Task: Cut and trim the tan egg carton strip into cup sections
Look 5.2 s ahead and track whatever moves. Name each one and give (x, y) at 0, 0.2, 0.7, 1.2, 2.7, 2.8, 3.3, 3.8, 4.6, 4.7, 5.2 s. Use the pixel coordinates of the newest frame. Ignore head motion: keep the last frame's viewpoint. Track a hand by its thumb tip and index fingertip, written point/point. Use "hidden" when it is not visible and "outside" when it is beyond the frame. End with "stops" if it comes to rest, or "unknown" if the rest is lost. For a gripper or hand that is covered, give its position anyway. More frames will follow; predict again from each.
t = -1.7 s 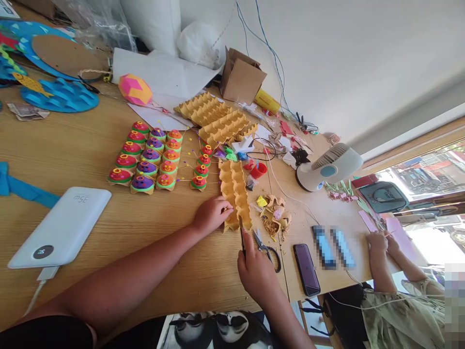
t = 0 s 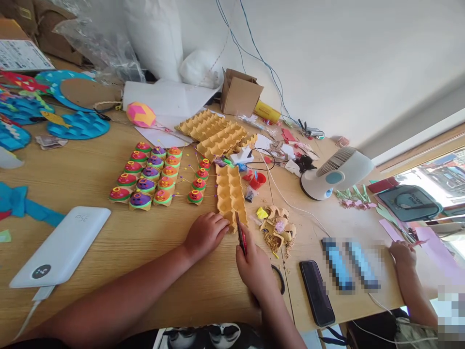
red and black utility knife: (241, 237) (238, 241) (238, 244) (236, 243) (237, 246) (236, 245) (236, 242) (236, 238) (237, 245) stops
right hand: (240, 247)/(241, 223) (239, 255)/(241, 228) (238, 258)/(241, 230) (235, 256)/(240, 229) (235, 257)/(240, 233) (235, 253)/(240, 231) (235, 252)/(240, 230) (234, 249)/(241, 227) (235, 256)/(240, 234) stops

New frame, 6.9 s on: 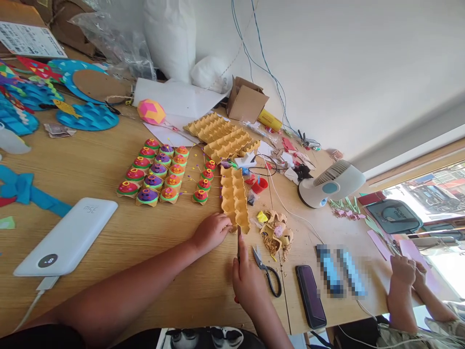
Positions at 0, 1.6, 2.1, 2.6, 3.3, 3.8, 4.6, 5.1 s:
red and black utility knife: (239, 247) (238, 239) (239, 241) (247, 234) (238, 241) stops
right hand: (237, 256)/(242, 234) (237, 247)/(243, 225) (238, 246)/(243, 225) (244, 240)/(249, 218) (238, 255)/(241, 231) (237, 252)/(238, 231) (236, 250)/(239, 229) (237, 247)/(240, 227)

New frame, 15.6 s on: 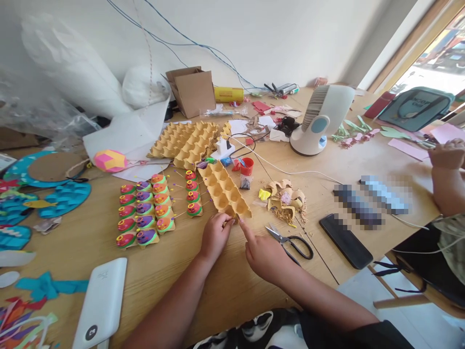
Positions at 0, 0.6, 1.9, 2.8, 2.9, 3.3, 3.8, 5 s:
tan egg carton strip: (225, 190) (223, 190) (227, 191) (227, 193) (227, 192) (226, 194) (222, 190) (228, 200)
red and black utility knife: hidden (249, 226) (257, 206) (258, 202) (259, 202) (255, 205) (253, 211) (246, 214)
left hand: (233, 219)/(232, 222) (234, 219)/(233, 223) (235, 222)/(234, 221) (230, 221)/(217, 206) (230, 220)/(216, 203) (222, 215)/(212, 200) (225, 220)/(210, 201) (226, 217)/(229, 214)
right hand: (248, 243)/(242, 218) (246, 230)/(241, 207) (251, 213)/(251, 201) (250, 208)/(252, 204) (251, 208)/(253, 204) (248, 212)/(249, 207) (248, 218)/(246, 209) (252, 225)/(245, 208)

